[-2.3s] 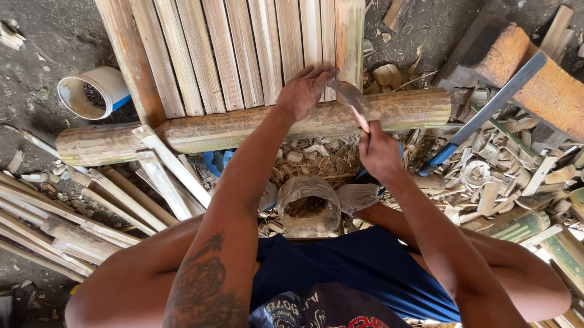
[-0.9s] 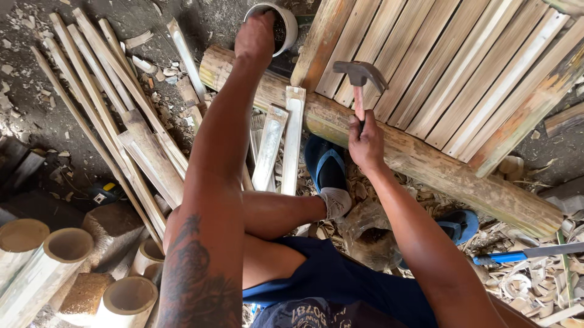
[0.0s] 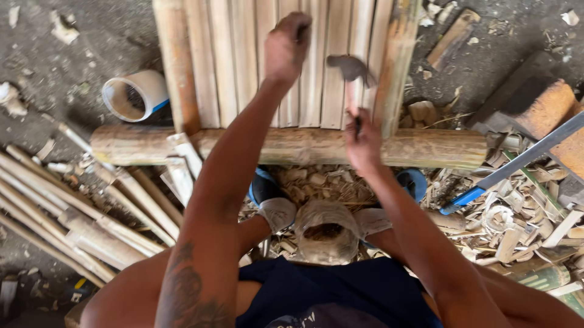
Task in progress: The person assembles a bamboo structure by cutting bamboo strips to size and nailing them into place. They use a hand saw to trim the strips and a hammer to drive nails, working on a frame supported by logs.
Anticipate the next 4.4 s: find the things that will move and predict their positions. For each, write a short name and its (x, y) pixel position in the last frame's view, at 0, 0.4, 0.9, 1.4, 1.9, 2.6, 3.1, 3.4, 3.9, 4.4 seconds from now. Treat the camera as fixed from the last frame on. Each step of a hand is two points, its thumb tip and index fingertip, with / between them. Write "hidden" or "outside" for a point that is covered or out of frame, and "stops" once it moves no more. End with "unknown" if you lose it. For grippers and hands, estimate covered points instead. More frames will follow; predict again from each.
claw hammer: (353, 94) (444, 25) outside outside outside (391, 21) (258, 110) (253, 112) (255, 112) (335, 110)
left hand: (302, 25)/(302, 18) outside outside (387, 8)/outside (384, 9)/outside (361, 57)/(339, 11) (130, 109)/(128, 102) (130, 107)/(130, 99) (125, 107)/(118, 99) (246, 66)/(245, 61)
right hand: (347, 121)/(346, 115) (435, 60)/(454, 27) (412, 34)/outside (431, 22)/outside (416, 22)/outside (387, 57)/(398, 18) (264, 132)/(267, 124) (261, 135)/(264, 125) (261, 134)/(266, 127) (337, 132)/(339, 125)

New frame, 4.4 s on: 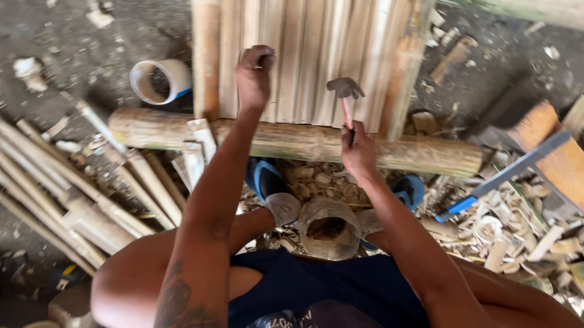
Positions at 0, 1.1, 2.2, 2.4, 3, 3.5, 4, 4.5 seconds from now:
claw hammer: (347, 109) (429, 82) (338, 177) (315, 186) hidden hidden hidden (328, 190)
tan rounded bamboo strip: (157, 190) (157, 190) (157, 190) (157, 190) (157, 190) (174, 224) (144, 190) (290, 93)
pale split bamboo strip: (194, 166) (194, 166) (194, 166) (194, 166) (196, 203) (197, 239) stops
left hand: (270, 59)/(271, 53) (394, 97)/(392, 46) (252, 88)/(245, 67) (204, 97)/(194, 78) (204, 194)/(185, 181) (160, 196)/(158, 191) (154, 160)/(121, 141) (307, 125)/(341, 93)
right hand: (347, 130)/(349, 124) (422, 110)/(426, 105) (351, 176)/(352, 164) (333, 178)/(330, 165) (233, 187)/(227, 182) (219, 188)/(214, 183) (224, 169)/(222, 157) (345, 139)/(345, 136)

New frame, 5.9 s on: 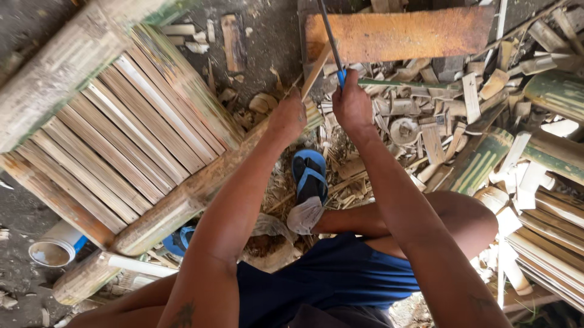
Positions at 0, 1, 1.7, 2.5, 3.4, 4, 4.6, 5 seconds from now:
machete with blue handle: (330, 38) (410, 17) (332, 42) (336, 45) (336, 44) (336, 40) (201, 107) (126, 173)
tan rounded bamboo strip: (299, 93) (229, 92) (221, 80) (283, 88) (288, 99) (295, 98) (157, 124) (110, 177)
left hand: (302, 104)/(296, 98) (273, 76)/(283, 56) (276, 74)/(291, 50) (287, 88)/(286, 68) (300, 84)/(304, 96) (299, 80)/(303, 89) (144, 112)/(144, 110) (81, 159)/(80, 154)
right hand: (340, 82)/(348, 69) (386, 64)/(400, 52) (342, 80)/(351, 70) (344, 88)/(353, 83) (340, 91)/(348, 84) (344, 84)/(353, 77) (241, 153)/(243, 141) (190, 194)/(189, 184)

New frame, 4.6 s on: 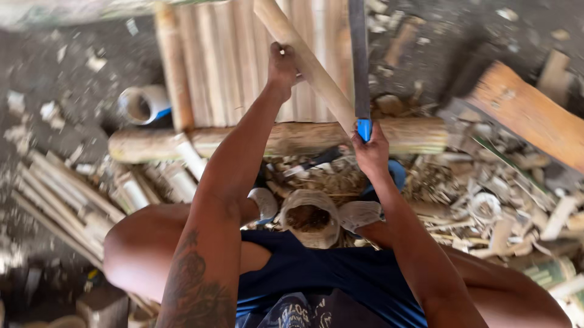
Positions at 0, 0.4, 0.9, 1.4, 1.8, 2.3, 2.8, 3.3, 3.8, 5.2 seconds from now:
machete with blue handle: (360, 73) (259, 91) (271, 74) (272, 79) (275, 80) (316, 122) (314, 138) (317, 136) (335, 130) (523, 77)
tan rounded bamboo strip: (308, 66) (237, 86) (239, 87) (247, 91) (249, 93) (256, 99) (255, 102) (255, 102) (252, 98) (467, 112)
left hand: (292, 48)/(290, 46) (207, 57)/(207, 52) (234, 96)/(250, 81) (244, 101)/(255, 85) (248, 100)/(263, 97) (249, 107)/(266, 96) (250, 103)/(265, 97) (247, 106)/(264, 98) (243, 108)/(262, 97) (454, 129)/(448, 116)
right hand: (353, 133)/(362, 124) (284, 142)/(288, 133) (280, 132)/(284, 122) (280, 134)/(285, 124) (278, 131)/(284, 123) (350, 143)/(355, 138) (351, 146)/(358, 142) (349, 140)/(358, 135) (370, 131)/(372, 131) (499, 124)/(511, 122)

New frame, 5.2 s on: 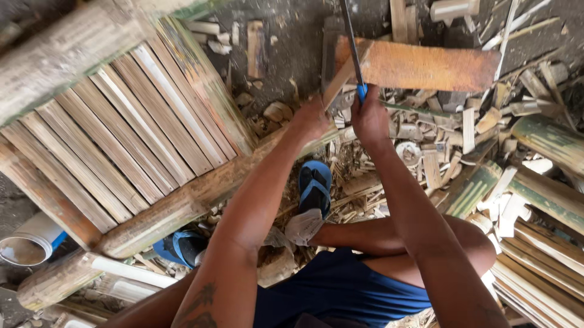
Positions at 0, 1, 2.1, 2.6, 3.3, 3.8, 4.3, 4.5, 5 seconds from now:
machete with blue handle: (352, 47) (394, 27) (358, 43) (346, 100) stops
tan rounded bamboo strip: (330, 93) (320, 95) (311, 104) (104, 139) (118, 146) (124, 144) (113, 148) stops
left hand: (327, 112)/(319, 101) (311, 116)/(306, 105) (307, 115)/(296, 88) (125, 165)/(134, 141) (111, 168)/(117, 151) (119, 168)/(119, 149) outside (15, 243)/(12, 240) (28, 233)/(14, 234)
right hand: (357, 94)/(365, 88) (388, 81)/(397, 70) (354, 93)/(372, 81) (224, 148)/(219, 130) (169, 182)/(161, 167) (168, 184)/(163, 167) (122, 230)/(112, 219) (125, 228)/(114, 221) (154, 217)/(152, 212)

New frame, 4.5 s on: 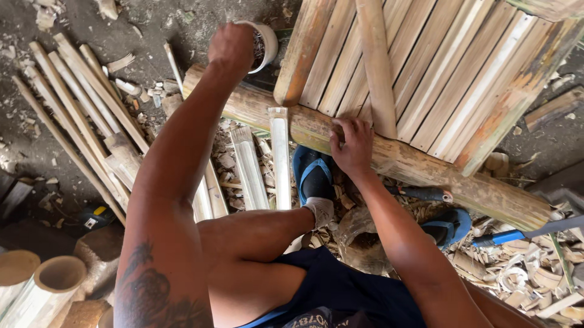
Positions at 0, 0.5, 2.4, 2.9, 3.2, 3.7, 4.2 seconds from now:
claw hammer: (409, 191) (409, 191) outside outside outside outside (384, 21)
tan rounded bamboo strip: (376, 66) (376, 66) hidden hidden hidden (373, 59) (372, 44)
left hand: (243, 49)/(241, 43) (255, 51)/(245, 40) unknown
right hand: (333, 133)/(336, 122) (354, 147)/(355, 142) (404, 1)/outside outside outside (400, 12)/outside (381, 61)/(394, 25)

